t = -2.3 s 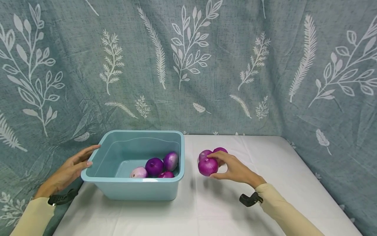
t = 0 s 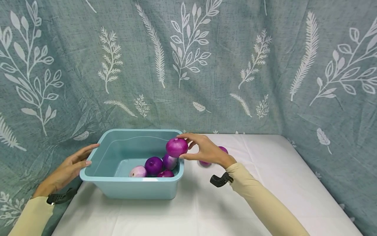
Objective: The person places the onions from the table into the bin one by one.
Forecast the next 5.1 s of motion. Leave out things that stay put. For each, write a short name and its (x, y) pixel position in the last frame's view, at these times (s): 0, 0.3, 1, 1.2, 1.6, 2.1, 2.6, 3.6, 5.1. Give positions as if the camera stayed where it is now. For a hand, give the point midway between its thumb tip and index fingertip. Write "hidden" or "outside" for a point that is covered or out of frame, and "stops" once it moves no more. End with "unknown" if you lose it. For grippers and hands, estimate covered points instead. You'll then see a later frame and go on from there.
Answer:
magenta red onion: (177, 147) (167, 172) stops
magenta red onion: (222, 151) (222, 151) (222, 151) (222, 151) (222, 151) (221, 154) (221, 153) (223, 149) (207, 143)
right hand: (183, 146) (184, 147) (214, 145) (219, 146) (223, 150) (223, 151) (224, 151) (226, 147) (212, 142)

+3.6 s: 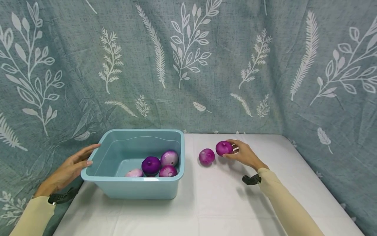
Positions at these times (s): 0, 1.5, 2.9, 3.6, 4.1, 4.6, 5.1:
magenta red onion: (224, 149) (208, 143) (178, 142) (150, 169) stops
right hand: (227, 147) (212, 142) (184, 141) (194, 143) (208, 150) (210, 153) (210, 154)

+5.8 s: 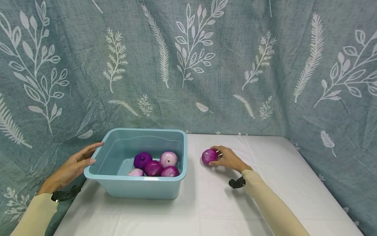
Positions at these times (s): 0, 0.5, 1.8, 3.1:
streaked red onion: (210, 157) (211, 155) (201, 142) (181, 143)
right hand: (213, 155) (214, 153) (206, 142) (187, 143)

